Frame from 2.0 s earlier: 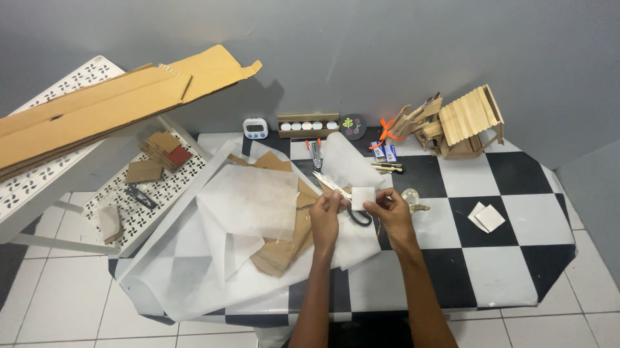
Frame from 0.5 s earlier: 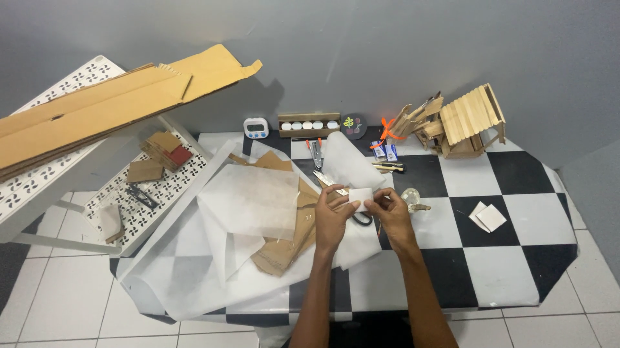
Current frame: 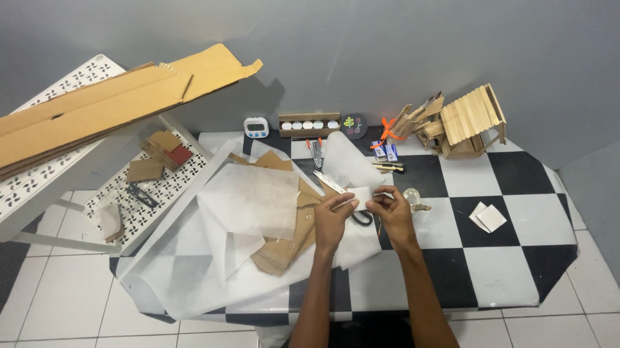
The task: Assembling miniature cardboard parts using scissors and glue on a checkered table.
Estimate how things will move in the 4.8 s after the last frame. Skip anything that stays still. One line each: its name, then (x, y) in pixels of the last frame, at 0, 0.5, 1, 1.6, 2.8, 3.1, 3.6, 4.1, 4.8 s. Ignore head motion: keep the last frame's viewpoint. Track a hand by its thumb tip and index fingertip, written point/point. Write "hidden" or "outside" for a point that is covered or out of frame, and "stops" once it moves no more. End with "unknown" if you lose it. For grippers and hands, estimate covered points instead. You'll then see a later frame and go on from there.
small cardboard square faced with white fabric: (359, 198) (363, 199) (350, 196) (349, 181) (315, 151) (329, 148) (338, 152) stops
black-handled scissors: (349, 203) (349, 203) (349, 203) (349, 203) (356, 189) (354, 183) (357, 186) stops
left hand: (357, 201)/(352, 193) (360, 203)/(354, 191) (344, 193)/(338, 181) (355, 186)/(353, 180) (321, 155)/(318, 153) (338, 153)/(332, 148) (345, 156)/(341, 152) stops
right hand: (366, 203)/(376, 192) (366, 196)/(366, 193) (354, 199)/(352, 195) (356, 191)/(369, 170) (354, 215)/(358, 185) (346, 213)/(349, 186) (349, 208)/(350, 186) (350, 210)/(347, 188) (351, 213)/(348, 193)

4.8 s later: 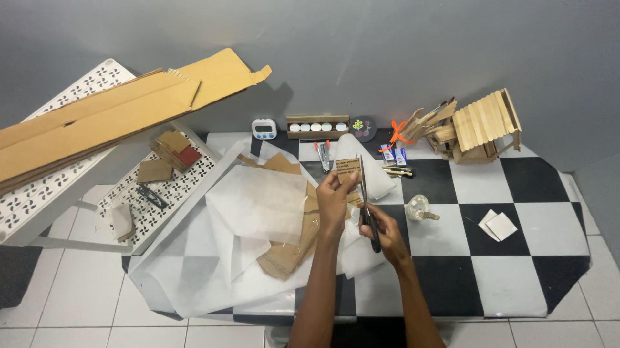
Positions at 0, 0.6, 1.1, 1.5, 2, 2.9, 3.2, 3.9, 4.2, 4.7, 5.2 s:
small cardboard square faced with white fabric: (349, 169) (348, 171) (356, 162) (367, 159) (358, 171) (341, 176) (340, 177) stops
black-handled scissors: (366, 208) (364, 209) (369, 199) (379, 194) (371, 205) (363, 213) (362, 214) (362, 214) (361, 214) (365, 213) (369, 211)
left hand: (358, 172)/(353, 169) (357, 174)/(352, 171) (366, 166)/(359, 160) (376, 164)/(370, 157) (368, 176)/(362, 169) (350, 176)/(348, 176) (350, 178)/(349, 175) (353, 180)/(350, 176) (352, 179)/(349, 176) (357, 184)/(354, 181) (350, 184)/(346, 176)
right hand: (359, 227)/(357, 205) (357, 230)/(356, 207) (363, 217)/(360, 198) (372, 209)/(368, 193) (362, 219)/(362, 203) (362, 232)/(354, 211) (362, 234)/(353, 213) (363, 232)/(354, 214) (360, 233)/(355, 215) (362, 230)/(357, 214) (366, 226)/(362, 211)

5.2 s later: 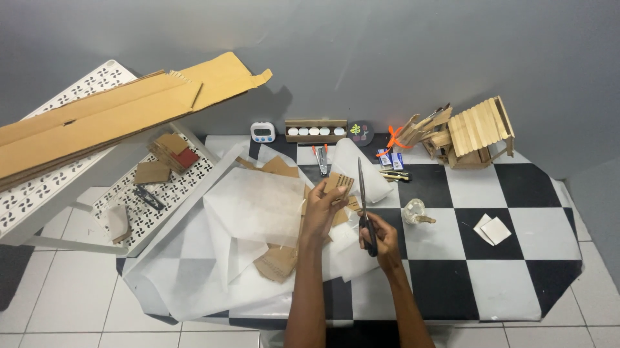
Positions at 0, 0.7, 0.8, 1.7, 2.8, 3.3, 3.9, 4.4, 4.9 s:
black-handled scissors: (365, 213) (355, 217) stops

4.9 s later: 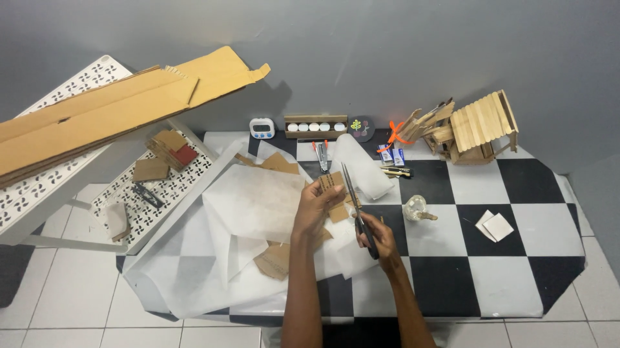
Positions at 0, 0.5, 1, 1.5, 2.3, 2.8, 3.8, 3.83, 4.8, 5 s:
black-handled scissors: (357, 215) (359, 215) (360, 215) (362, 211) (355, 216) (356, 217) (356, 215) (356, 215) (361, 211) (374, 198)
right hand: (361, 234)/(355, 215) (361, 234)/(355, 214) (359, 232)/(356, 214) (361, 230)/(357, 212) (359, 236)/(350, 216) (359, 238)/(350, 218) (359, 234)/(349, 216) (358, 234)/(349, 216) (359, 229)/(357, 214) (370, 217)/(377, 202)

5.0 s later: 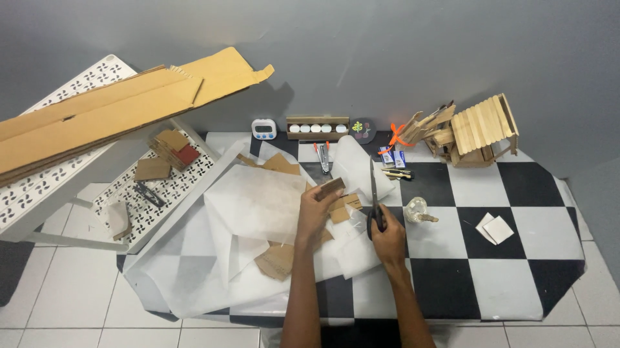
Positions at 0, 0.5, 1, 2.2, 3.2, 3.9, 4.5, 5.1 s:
small cardboard square faced with white fabric: (332, 188) (349, 198) (368, 202) (365, 206) (499, 228) stops
black-handled scissors: (375, 200) (376, 202) (387, 218) stops
small white fabric sheet: (361, 169) (361, 169) (361, 169) (361, 169) (361, 169) (361, 169) (361, 169) (377, 157)
left hand: (344, 187)/(343, 186) (343, 202)/(348, 192) (333, 208)/(331, 184) (340, 192)/(351, 190) (500, 238)/(496, 220) (508, 239)/(512, 224) (329, 203)/(330, 193) (346, 208)/(340, 208)
right hand: (371, 218)/(378, 204) (370, 207)/(362, 209) (371, 206)/(373, 211) (370, 208)/(372, 211) (502, 234)/(508, 231) (482, 238)/(485, 230) (353, 201)/(362, 183) (383, 164)/(384, 165)

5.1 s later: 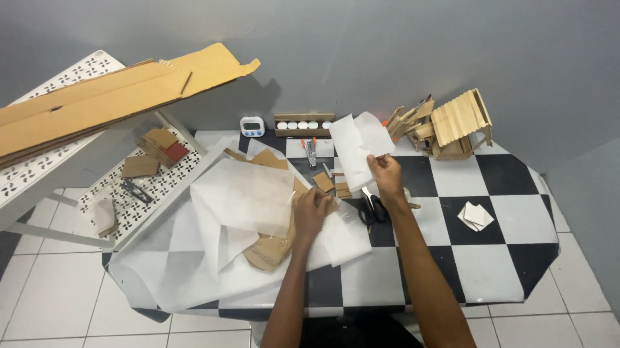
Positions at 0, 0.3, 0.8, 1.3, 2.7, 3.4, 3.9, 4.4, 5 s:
small white fabric sheet: (361, 147) (353, 149) (367, 140) (370, 151) (365, 189) (368, 183) (373, 185) (373, 183) (374, 189)
small plain brown cardboard square: (330, 205) (325, 203) hidden hidden hidden hidden hidden (344, 201) (353, 191)
left hand: (332, 196)/(327, 197) (319, 188)/(314, 189) (321, 185)/(329, 180) (318, 132)/(325, 133) (345, 187)/(336, 185) (348, 187)/(330, 169) (358, 194)/(340, 170) (348, 191)/(339, 188) (340, 187)/(347, 189)
right hand: (367, 153)/(367, 154) (365, 154)/(367, 154) (395, 145)/(389, 138) (405, 129)/(402, 120) (361, 189)/(370, 182) (363, 182)/(372, 178) (372, 184)/(380, 181) (370, 176)/(382, 174) (363, 186)/(375, 180)

